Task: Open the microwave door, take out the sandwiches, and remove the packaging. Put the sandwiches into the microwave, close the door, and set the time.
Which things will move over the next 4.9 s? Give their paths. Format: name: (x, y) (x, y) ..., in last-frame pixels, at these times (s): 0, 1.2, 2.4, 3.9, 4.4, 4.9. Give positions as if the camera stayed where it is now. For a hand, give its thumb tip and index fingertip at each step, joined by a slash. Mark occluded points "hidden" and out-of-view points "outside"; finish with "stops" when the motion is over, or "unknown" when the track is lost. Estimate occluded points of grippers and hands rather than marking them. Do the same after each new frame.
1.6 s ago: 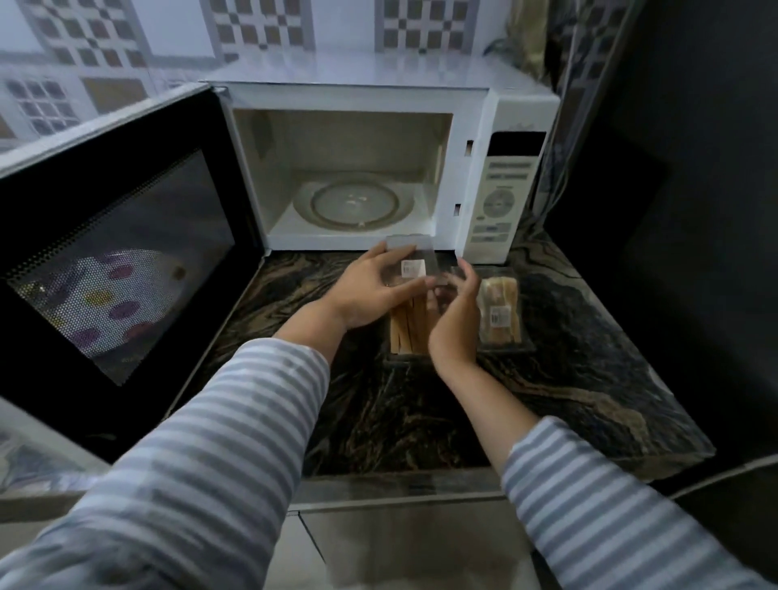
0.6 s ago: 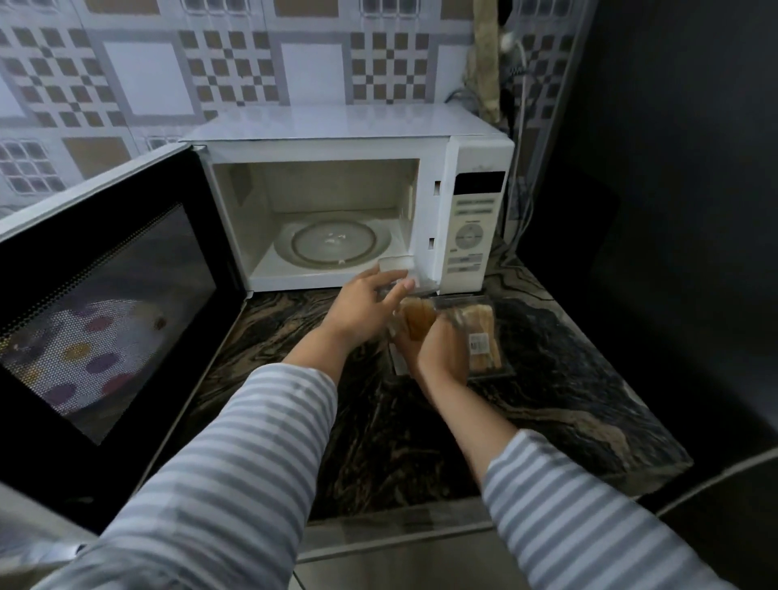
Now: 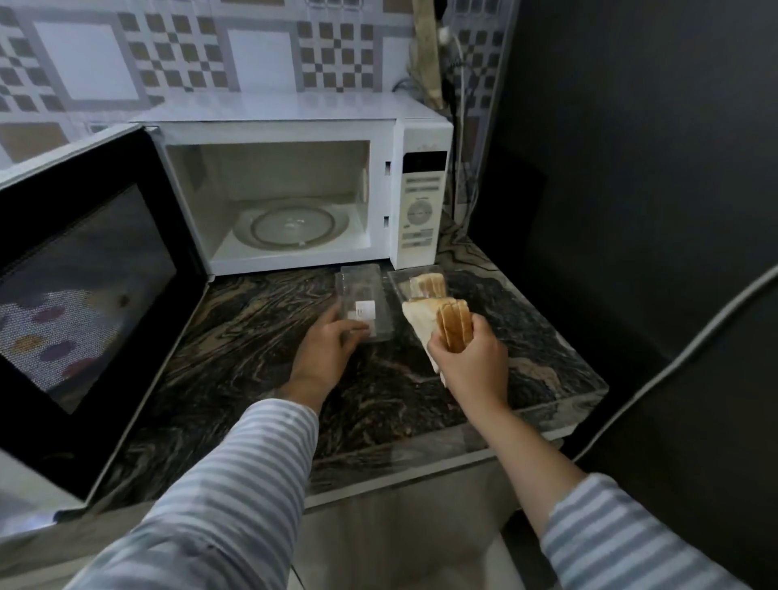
triangular sandwich with brown crust: (442, 328) (312, 195) (313, 205) stops
clear plastic sandwich container: (363, 302) (373, 317) (368, 298) (397, 281) stops
clear plastic sandwich container: (421, 287) hidden hidden (458, 302) (457, 303) (466, 288)
left hand: (365, 335)/(365, 330) (302, 290)/(293, 276) (319, 339)/(314, 321) (449, 339)/(446, 308) (446, 342)/(450, 318) (459, 315)/(455, 309)
right hand: (432, 333)/(449, 335) (302, 189)/(311, 197) (381, 269)/(379, 256) (464, 329)/(455, 334) (465, 330)/(454, 336) (497, 316)/(487, 300)

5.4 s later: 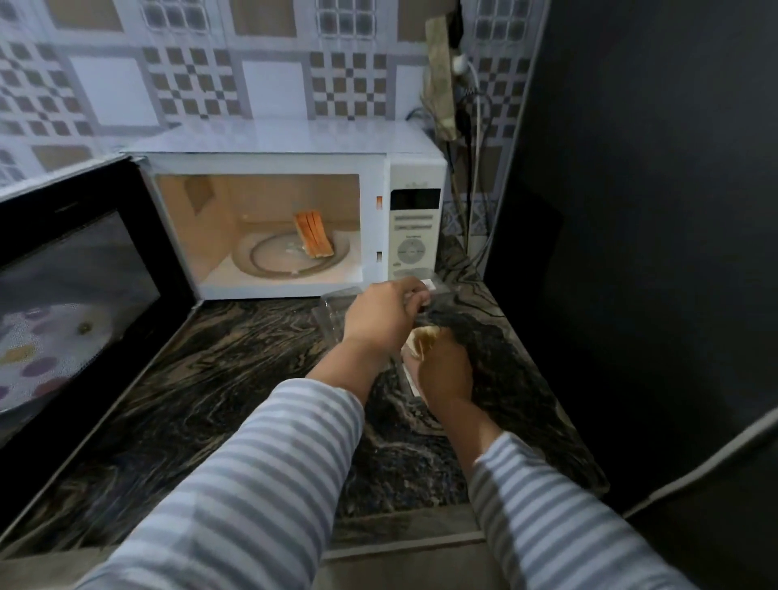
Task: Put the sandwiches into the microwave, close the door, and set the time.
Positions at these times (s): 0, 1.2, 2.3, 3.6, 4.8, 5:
triangular sandwich with pale crust: (421, 350) (494, 372) (269, 239) (262, 243) stops
clear plastic sandwich container: (339, 311) (339, 311) hidden (347, 342) (317, 349) (317, 350)
clear plastic sandwich container: (423, 298) (420, 347) hidden (410, 340) stops
left hand: (424, 290)/(427, 292) (419, 378)/(424, 374) (240, 339)/(240, 315) (291, 326)/(290, 314) (294, 385)/(292, 358) (294, 380)/(294, 355)
right hand: (407, 344)/(435, 335) (488, 364)/(512, 356) (272, 232)/(285, 232) (330, 295)/(335, 277) (331, 381)/(332, 361) (332, 380)/(330, 361)

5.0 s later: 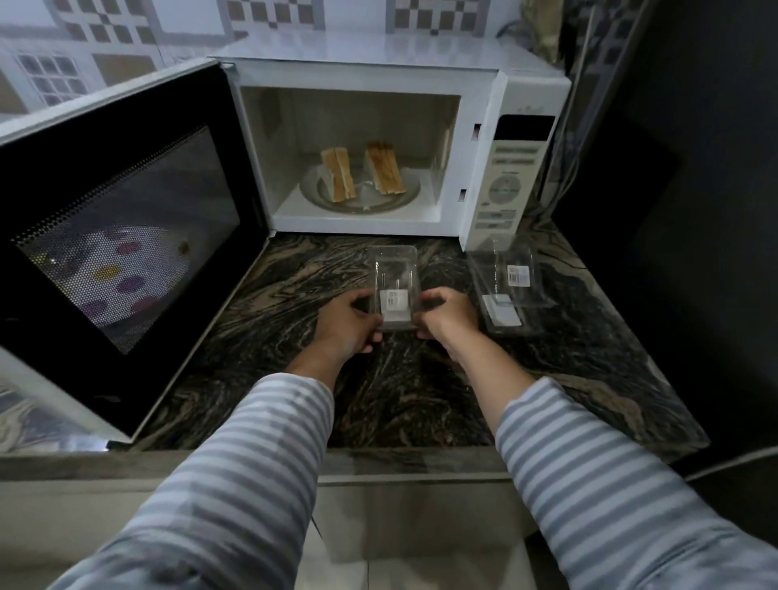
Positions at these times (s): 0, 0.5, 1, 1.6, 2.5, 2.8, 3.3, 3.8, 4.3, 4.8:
clear plastic sandwich container: (394, 290) (423, 288) (397, 289) (397, 289) (396, 266) (373, 190) outside outside (332, 7) (327, 10)
clear plastic sandwich container: (508, 288) (497, 282) (505, 292) (502, 294) (487, 276) (484, 202) (443, 10) outside (406, 13) (410, 11)
left hand: (379, 316)/(376, 292) (433, 267)/(430, 251) (495, 305)/(477, 277) (493, 317)/(478, 284) (423, 280)/(373, 234) (405, 210)/(331, 147) outside outside (358, 3)/outside outside
right hand: (415, 319)/(414, 301) (485, 266)/(474, 258) (536, 313)/(537, 301) (530, 320)/(530, 304) (469, 272)/(518, 254) (454, 206)/(520, 182) outside outside outside/(429, 2) outside

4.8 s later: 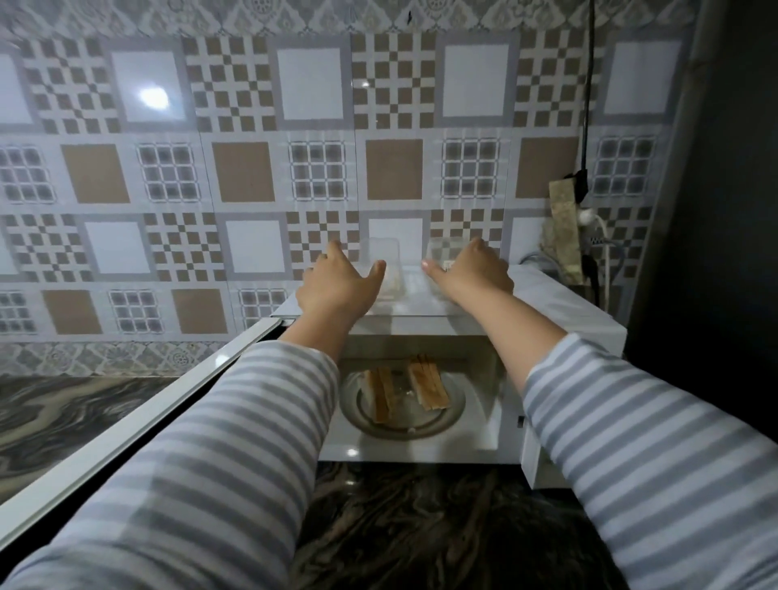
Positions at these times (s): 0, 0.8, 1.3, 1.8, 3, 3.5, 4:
white microwave door with dark window: (146, 456) (247, 478) (262, 492) (342, 477) (364, 402) stops
left hand: (381, 258)/(334, 240) outside/(74, 428) outside/(111, 485) (354, 489)/(371, 419) (520, 342)/(504, 314) (553, 450)/(549, 395) (542, 450)/(529, 389)
right hand: (424, 260)/(475, 242) outside/(92, 507) outside/(35, 569) outside/(437, 503) (560, 338)/(551, 298) (562, 340)/(548, 300) (549, 348)/(554, 294)

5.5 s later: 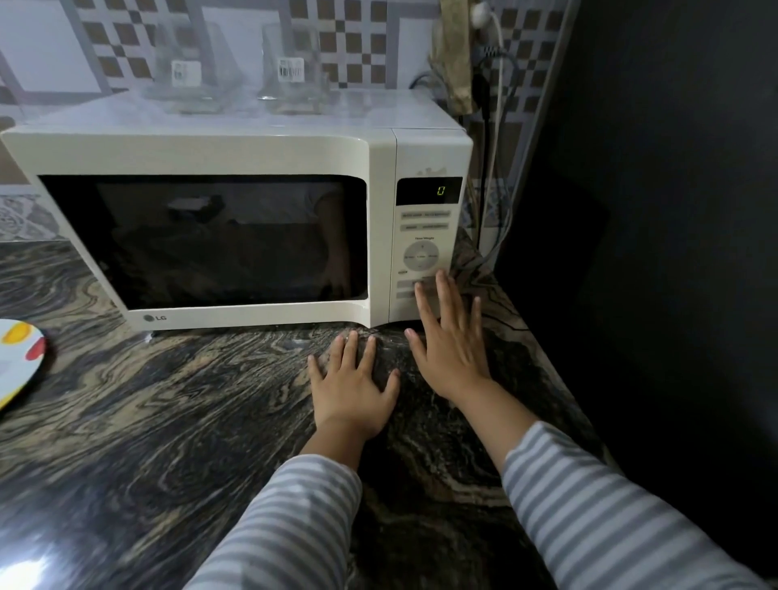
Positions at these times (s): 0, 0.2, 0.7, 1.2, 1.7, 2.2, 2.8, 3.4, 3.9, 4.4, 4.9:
right hand: (409, 328)/(423, 282) (408, 325)/(422, 282) (409, 318)/(423, 269) (418, 301)/(429, 250) (413, 304)/(426, 250) (413, 301)/(424, 249) (407, 362)/(414, 334) (409, 364)/(414, 334) (410, 361)/(418, 330) (413, 324)/(424, 280) (408, 322)/(422, 275)

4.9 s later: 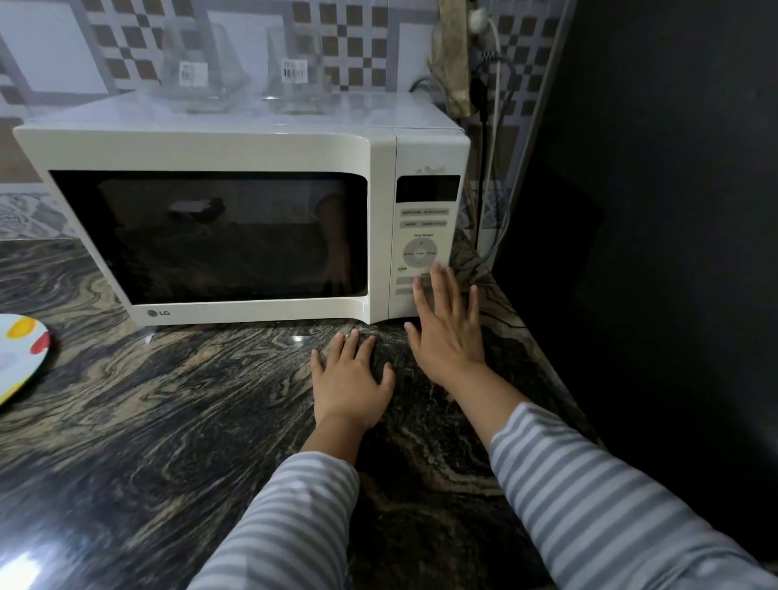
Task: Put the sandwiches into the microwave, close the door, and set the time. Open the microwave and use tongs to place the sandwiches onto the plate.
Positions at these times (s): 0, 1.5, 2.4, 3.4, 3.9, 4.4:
white microwave door with dark window: (216, 235) (216, 235) (227, 251) (136, 316) (29, 371) outside
left hand: (389, 359)/(370, 326) (384, 268)/(377, 200) (249, 171)/(231, 122) (97, 262)/(88, 153) outside outside
right hand: (408, 318)/(421, 272) (403, 198)/(405, 122) (360, 139)/(338, 110) (124, 303)/(161, 179) outside outside

